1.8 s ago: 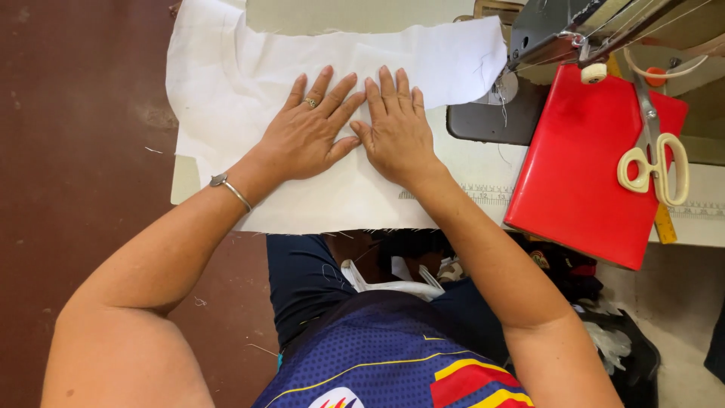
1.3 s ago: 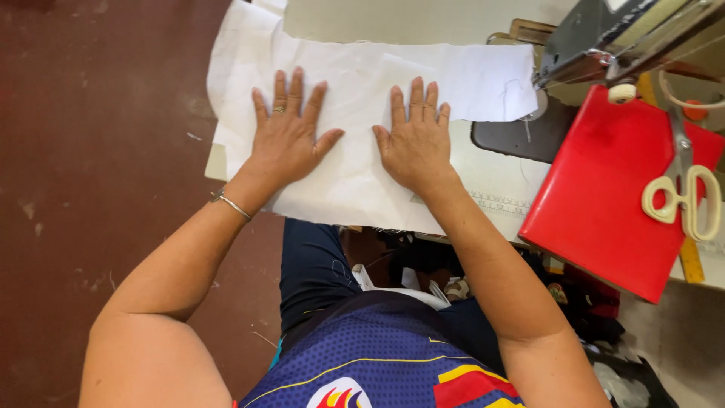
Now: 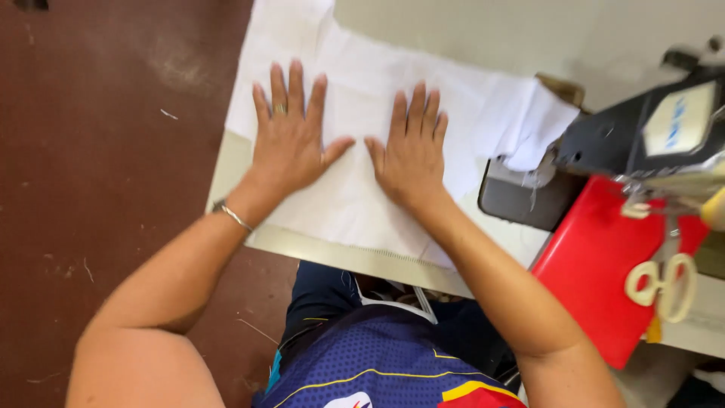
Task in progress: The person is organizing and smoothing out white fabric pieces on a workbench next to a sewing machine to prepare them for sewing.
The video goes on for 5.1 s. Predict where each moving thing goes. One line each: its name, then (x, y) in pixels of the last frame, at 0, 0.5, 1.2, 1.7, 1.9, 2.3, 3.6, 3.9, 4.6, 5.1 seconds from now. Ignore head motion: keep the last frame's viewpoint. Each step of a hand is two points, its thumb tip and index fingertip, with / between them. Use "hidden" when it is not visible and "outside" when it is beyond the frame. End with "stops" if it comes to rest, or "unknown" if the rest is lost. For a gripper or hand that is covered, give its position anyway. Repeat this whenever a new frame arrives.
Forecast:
white fabric piece: (362, 130) (354, 123) (351, 119) (355, 119) (357, 132) (380, 133) hidden (376, 163) (379, 180) (383, 160)
left hand: (353, 140)/(321, 75) (345, 147)/(307, 76) (337, 83)/(309, 8) (340, 79)/(312, 2) (374, 126)/(390, 79) (382, 184)/(408, 133) unknown
right hand: (368, 140)/(402, 92) (367, 145)/(414, 98) (371, 139)/(414, 91) (373, 140)/(418, 92) (377, 153)/(416, 105) (428, 206)/(438, 186) (346, 350)/(350, 337) outside/(244, 399) outside outside

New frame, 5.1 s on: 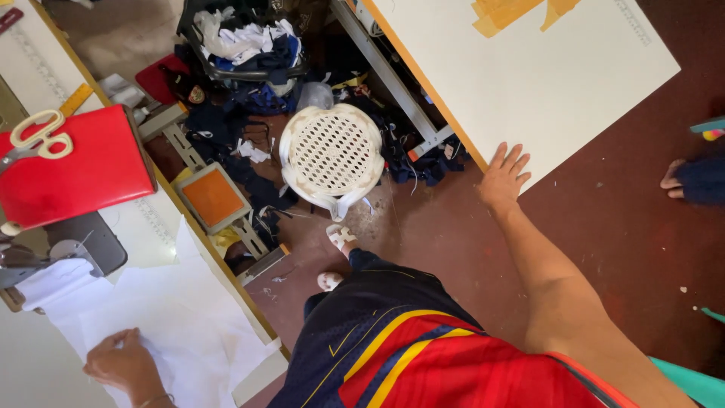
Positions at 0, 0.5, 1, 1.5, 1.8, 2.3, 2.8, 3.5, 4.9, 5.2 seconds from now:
white fabric piece: (164, 329) (169, 346) (183, 347) (183, 346) (181, 348) (179, 353) (178, 352) (182, 354) (187, 355) (190, 355)
left hand: (136, 329)/(130, 333) (140, 329)/(80, 342) (139, 334)/(108, 343) (139, 334)/(107, 343) (138, 336)/(102, 338) (139, 340)/(103, 330) (137, 340)/(108, 332) (142, 339)/(104, 332) (142, 339)/(118, 328) (144, 340)/(118, 328)
right hand: (483, 185)/(507, 145) (411, 283)/(409, 256) (430, 342)/(433, 343) (409, 345)/(414, 341) (416, 341)/(416, 342) (399, 339)/(399, 334) stops

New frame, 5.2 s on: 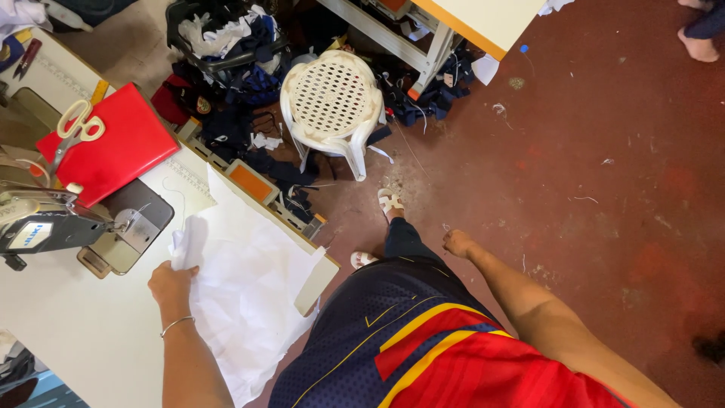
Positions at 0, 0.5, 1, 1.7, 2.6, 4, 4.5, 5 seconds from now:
white fabric piece: (242, 281) (241, 258) (244, 262) (232, 274) (405, 132) outside outside outside
left hand: (198, 270)/(175, 265) (200, 253)/(142, 263) (200, 259)/(183, 262) (190, 260)/(162, 274) (384, 97)/(377, 89) outside outside outside
right hand: (438, 245)/(439, 243) (453, 236)/(454, 236) (435, 222)/(435, 218) (292, 263)/(295, 245) (429, 148)/(432, 133) outside outside outside

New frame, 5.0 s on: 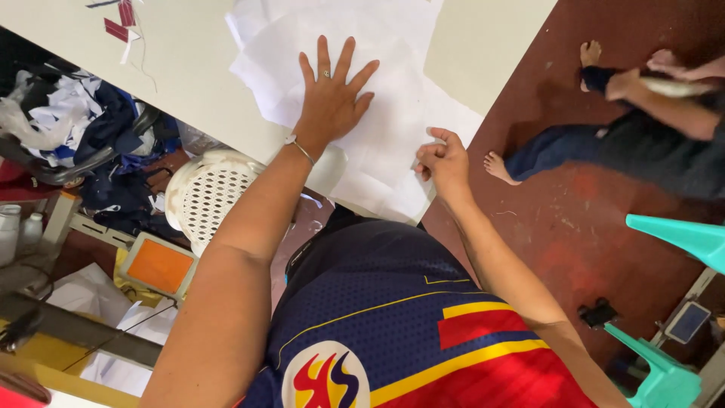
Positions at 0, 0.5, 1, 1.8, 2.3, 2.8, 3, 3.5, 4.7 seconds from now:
white fabric piece: (362, 91) (359, 89) (369, 84) (361, 78) (369, 75) (367, 82) stops
left hand: (373, 91)/(375, 61) (387, 88)/(374, 41) (403, 99)/(391, 50) (241, 53)/(222, 45) (244, 43)/(228, 21) (252, 68)/(245, 38) (238, 73)/(222, 41) (387, 172)/(413, 151) (348, 77)/(360, 51)
right hand: (420, 152)/(429, 133) (407, 161)/(404, 151) (397, 103)/(400, 69) (395, 113)/(398, 78) (394, 110)/(398, 78) (395, 111)/(399, 81) (400, 114)/(405, 83) (389, 122)/(398, 81) (392, 111)/(396, 80)

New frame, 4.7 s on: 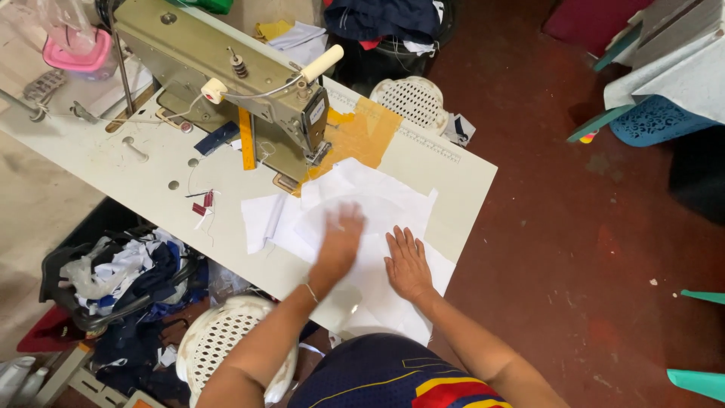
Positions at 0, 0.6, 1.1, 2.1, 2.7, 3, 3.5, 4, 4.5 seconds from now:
left hand: (352, 235)/(361, 218) (366, 249)/(360, 223) (349, 251)/(332, 225) (349, 251)/(333, 225) (349, 250)/(332, 225) (348, 250)/(332, 226) (378, 284)/(373, 262) (372, 277)/(355, 253) (374, 267)/(355, 242)

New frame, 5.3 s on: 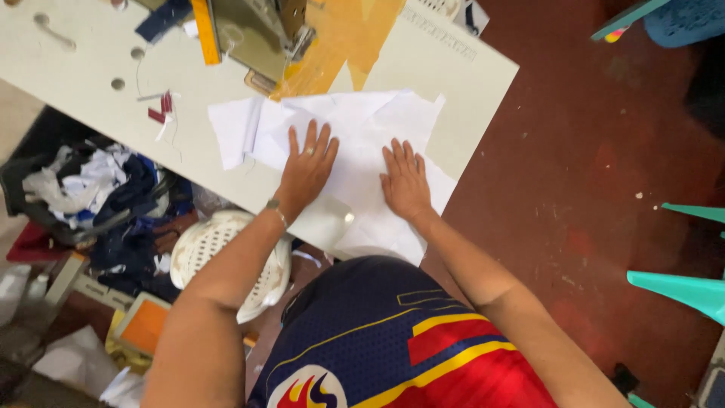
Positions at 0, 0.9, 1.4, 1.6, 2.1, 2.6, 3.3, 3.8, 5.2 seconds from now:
white fabric piece: (353, 159) (356, 155) (354, 159) (352, 161) (347, 152) (342, 145) (343, 139) (343, 135) (357, 152)
left hand: (326, 154)/(336, 140) (318, 139)/(329, 132) (332, 148)/(331, 130) (360, 170)/(368, 149) (362, 141)/(356, 111) (356, 131)/(352, 103) (354, 138)/(342, 110) (363, 141)/(351, 106) (385, 168)/(369, 118)
right hand: (383, 174)/(386, 148) (385, 173)/(385, 146) (381, 174)/(384, 149) (381, 175)/(384, 148) (381, 172)/(383, 149) (363, 132)/(354, 111) (363, 110)/(355, 87) (385, 127)/(379, 101) (422, 210)/(443, 185)

